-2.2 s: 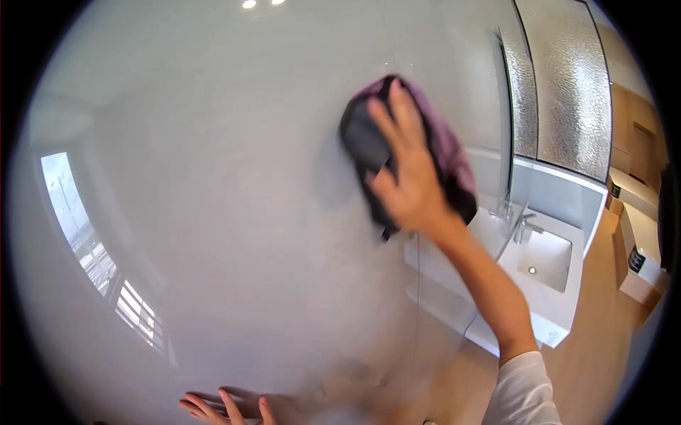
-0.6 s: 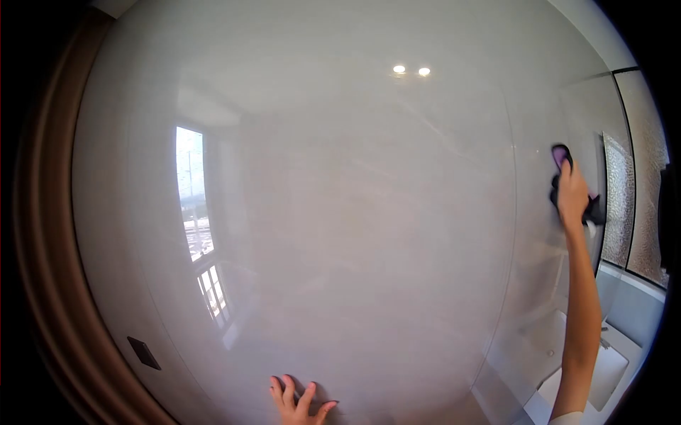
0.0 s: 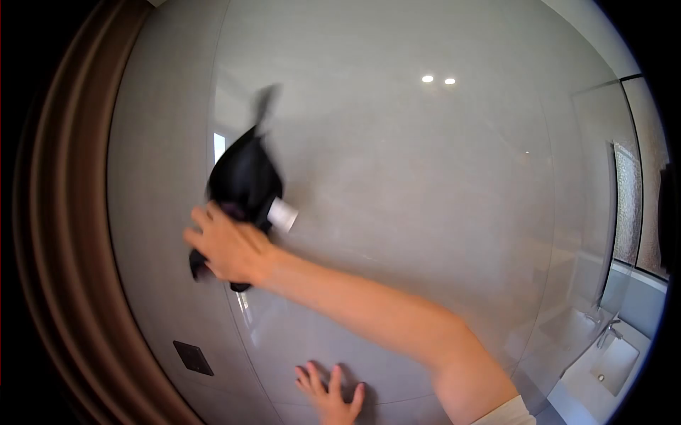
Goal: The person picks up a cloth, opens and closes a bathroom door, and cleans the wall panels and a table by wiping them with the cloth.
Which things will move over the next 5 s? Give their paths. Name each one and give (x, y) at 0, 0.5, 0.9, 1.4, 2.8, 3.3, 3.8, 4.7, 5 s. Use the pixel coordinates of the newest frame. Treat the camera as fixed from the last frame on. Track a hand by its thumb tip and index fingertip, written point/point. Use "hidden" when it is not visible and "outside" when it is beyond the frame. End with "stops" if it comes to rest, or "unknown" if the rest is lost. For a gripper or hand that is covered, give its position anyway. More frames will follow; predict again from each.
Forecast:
purple and black cleaning cloth: (243, 191) (482, 107) (254, 109) (350, 121) (398, 97) (579, 226) (509, 351) (269, 376) (343, 342)
left hand: (363, 386)/(339, 364) (309, 388)/(279, 364) (307, 386)/(275, 363) (347, 386)/(316, 361) (340, 382)/(306, 359) (340, 379)/(307, 358) (335, 380)/(310, 359) (260, 393)/(242, 372) (266, 396)/(245, 372)
right hand: (207, 255)/(208, 241) (431, 86)/(446, 55) (208, 137)/(210, 105) (320, 110)/(314, 95) (356, 78)/(359, 48) (571, 210)/(581, 193) (497, 352)/(521, 324) (254, 373)/(252, 354) (345, 344)/(325, 305)

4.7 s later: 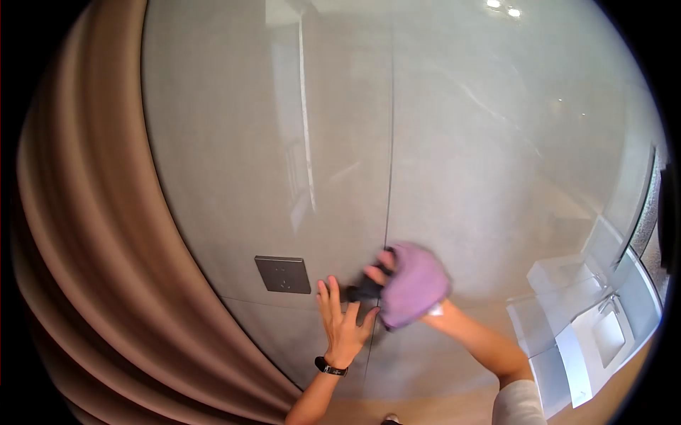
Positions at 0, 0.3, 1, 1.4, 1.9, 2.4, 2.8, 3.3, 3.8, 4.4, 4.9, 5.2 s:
purple and black cleaning cloth: (410, 285) (504, 237) (598, 141) (589, 251) (591, 280) (559, 308) (571, 287) (614, 249) (624, 194) (552, 296) (554, 271) (503, 168)
left hand: (374, 309)/(360, 284) (375, 311)/(357, 284) (371, 306)/(354, 280) (441, 307)/(425, 276) (488, 301)/(490, 264) (492, 303)/(494, 266) (484, 299)/(493, 263) (488, 298)/(489, 263) unknown
right hand: (388, 284)/(384, 259) (494, 240)/(494, 195) (579, 102)/(587, 84) (587, 237)/(602, 225) (589, 269)/(600, 262) (543, 304)/(562, 296) (561, 287)/(576, 270) (612, 237)/(621, 230) (614, 180)/(626, 166) (537, 300)/(551, 281) (530, 277)/(548, 250) (471, 178)/(471, 126)

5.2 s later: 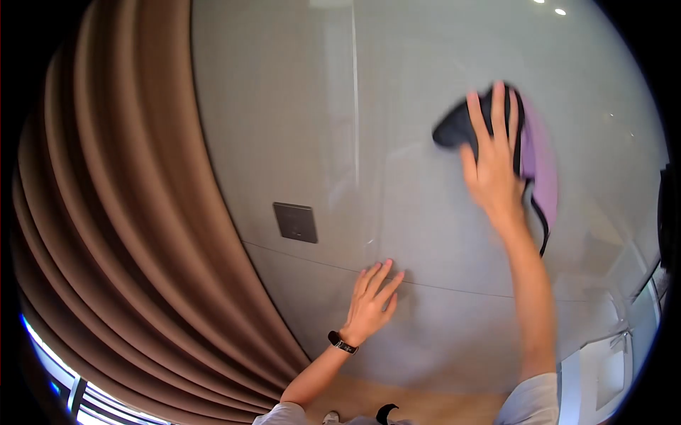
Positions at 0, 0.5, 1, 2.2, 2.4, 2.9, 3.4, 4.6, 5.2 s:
purple and black cleaning cloth: (505, 138) (379, 248) (332, 60) (577, 246) (566, 284) (538, 275) (612, 293) (570, 335) (629, 263)
left hand: (392, 296)/(399, 274) (309, 256)/(273, 224) (310, 256)/(277, 225) (315, 263)/(278, 227) (313, 261)/(277, 228) (353, 275)/(329, 252) (428, 282)/(400, 245) (444, 264)/(426, 244) (424, 279)/(413, 260)
right hand: (474, 146)/(471, 94) (354, 255)/(338, 223) (322, 64)/(299, 29) (567, 228)/(595, 208) (561, 261)/(587, 261) (517, 268)/(543, 246) (614, 279)/(625, 276) (579, 324)/(585, 327) (630, 242)/(641, 235)

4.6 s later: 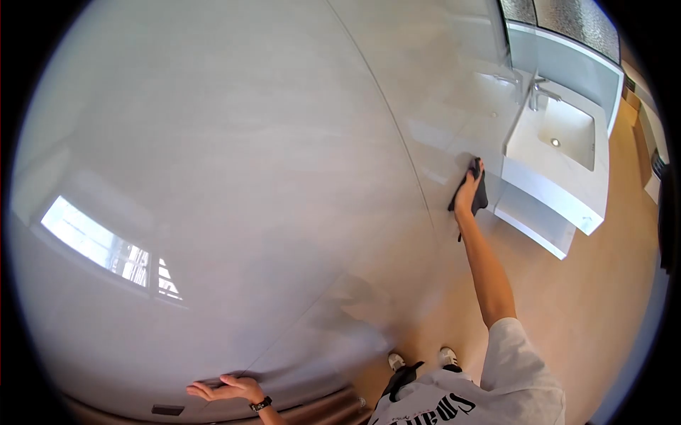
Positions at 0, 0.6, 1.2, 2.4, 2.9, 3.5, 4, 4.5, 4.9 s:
purple and black cleaning cloth: (472, 189) (436, 62) (99, 404) outside hidden hidden outside hidden outside
left hand: (219, 377)/(192, 384) (233, 386)/(205, 394) outside outside outside outside stops
right hand: (468, 170)/(480, 160) (398, 39)/(407, 3) outside outside unknown

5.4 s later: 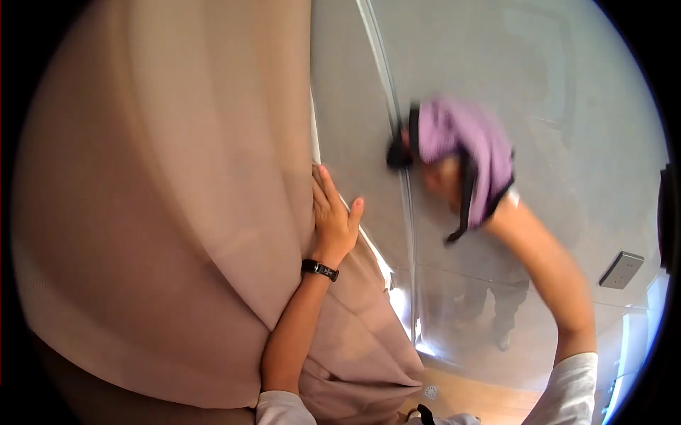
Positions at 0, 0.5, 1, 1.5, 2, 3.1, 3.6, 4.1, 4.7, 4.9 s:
purple and black cleaning cloth: (460, 151) (457, 117) (460, 79) (465, 114) (454, 193) (437, 271) (426, 273) (455, 234) (447, 262) (446, 219)
brown pleated curtain: (193, 209) (195, 205) (200, 211) (196, 228) (198, 235) (266, 178) (292, 188) (360, 170) (316, 185) (315, 181)
right hand: (415, 137)/(430, 133) (408, 120)/(414, 114) (393, 93)/(392, 78) (406, 135)/(402, 124) (421, 193)/(416, 184) (412, 269)/(411, 260) (394, 279)/(391, 266) (428, 258)/(431, 248) (439, 237)/(427, 249) (433, 200)/(443, 223)

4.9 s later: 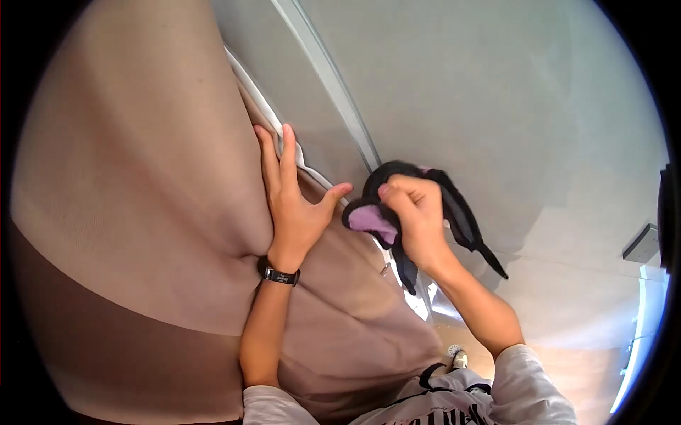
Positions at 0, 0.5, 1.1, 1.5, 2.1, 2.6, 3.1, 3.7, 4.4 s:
purple and black cleaning cloth: (404, 210) (410, 274) (401, 245) (429, 257) (452, 256) (458, 245) (488, 231) (553, 268) (604, 234)
brown pleated curtain: (170, 250) (199, 247) (231, 242) (244, 252) (265, 265) (273, 272) (276, 261) (305, 270) (272, 259)
left hand: (353, 187)/(285, 125) (347, 193)/(286, 139) (342, 192)/(284, 142) unknown
right hand: (383, 189)/(402, 215) (399, 266)/(408, 277) (389, 234)/(402, 254) (422, 249)/(428, 265) (453, 242)/(456, 260) (457, 229)/(456, 242) (475, 220)/(473, 229) (503, 264)/(562, 243) (562, 226)/(597, 200)

